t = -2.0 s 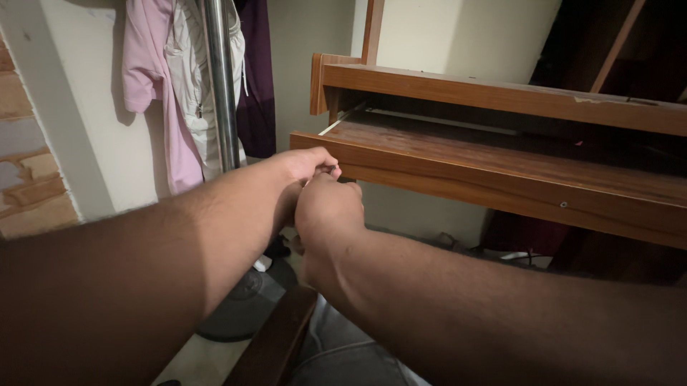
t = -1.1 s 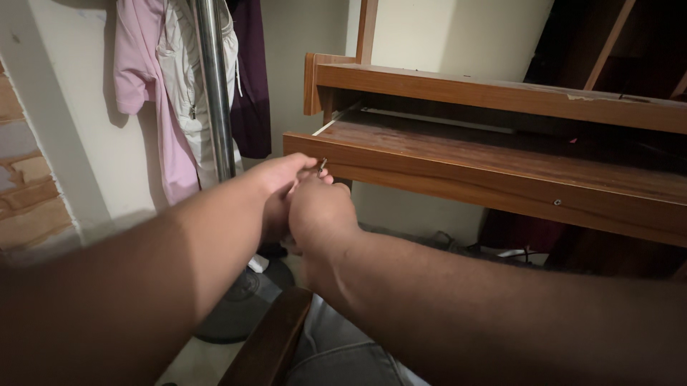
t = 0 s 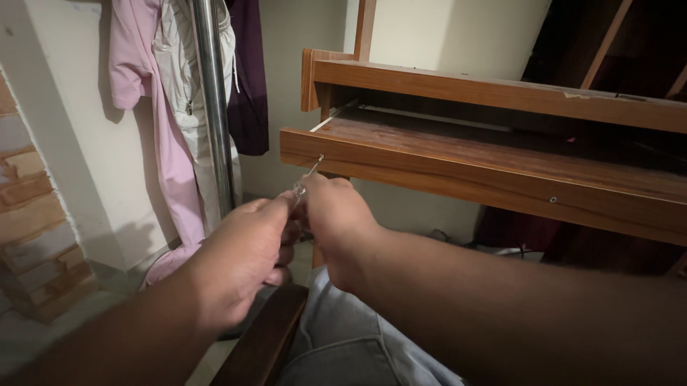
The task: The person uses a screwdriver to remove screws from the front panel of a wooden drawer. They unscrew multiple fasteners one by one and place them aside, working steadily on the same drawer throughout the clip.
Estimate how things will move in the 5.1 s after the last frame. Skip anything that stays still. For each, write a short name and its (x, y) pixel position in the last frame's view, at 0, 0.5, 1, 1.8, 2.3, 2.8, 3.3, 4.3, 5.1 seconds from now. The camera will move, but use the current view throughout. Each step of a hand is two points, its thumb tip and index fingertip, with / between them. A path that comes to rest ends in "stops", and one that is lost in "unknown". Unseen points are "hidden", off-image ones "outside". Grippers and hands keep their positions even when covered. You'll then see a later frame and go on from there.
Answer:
left hand: (292, 194)/(306, 219) (295, 199)/(277, 214) (289, 198)/(297, 218) (292, 190)/(300, 214) (296, 196)/(297, 217) (289, 186)/(292, 206) (293, 188)/(294, 210) (298, 197)/(285, 211) (298, 196)/(284, 215)
right hand: (311, 182)/(292, 203) (293, 182)/(285, 206) (298, 182)/(289, 205) (299, 187)/(289, 206) (299, 183)/(292, 201) (305, 178)/(294, 201) (297, 178)/(295, 196) (304, 183)/(300, 199) (307, 189)/(310, 205)

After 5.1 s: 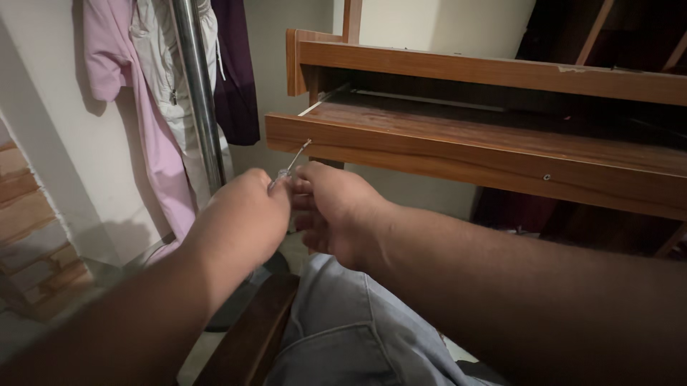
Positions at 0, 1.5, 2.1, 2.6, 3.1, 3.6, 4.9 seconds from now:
left hand: (283, 181)/(271, 202) (283, 171)/(278, 202) (280, 171)/(288, 187) (276, 174)/(296, 182) (287, 171)/(285, 197) (291, 169)/(296, 181) (290, 170)/(282, 189)
right hand: (291, 174)/(294, 190) (352, 140)/(363, 128) stops

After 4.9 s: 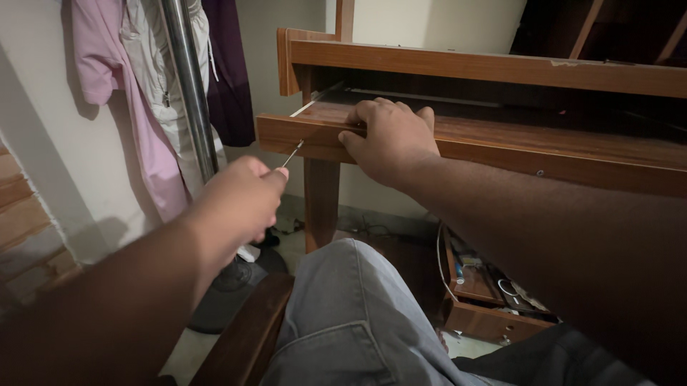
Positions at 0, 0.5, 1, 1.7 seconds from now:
left hand: (281, 170)/(273, 189) (279, 163)/(288, 175) (283, 165)/(287, 190) (277, 172)/(282, 177)

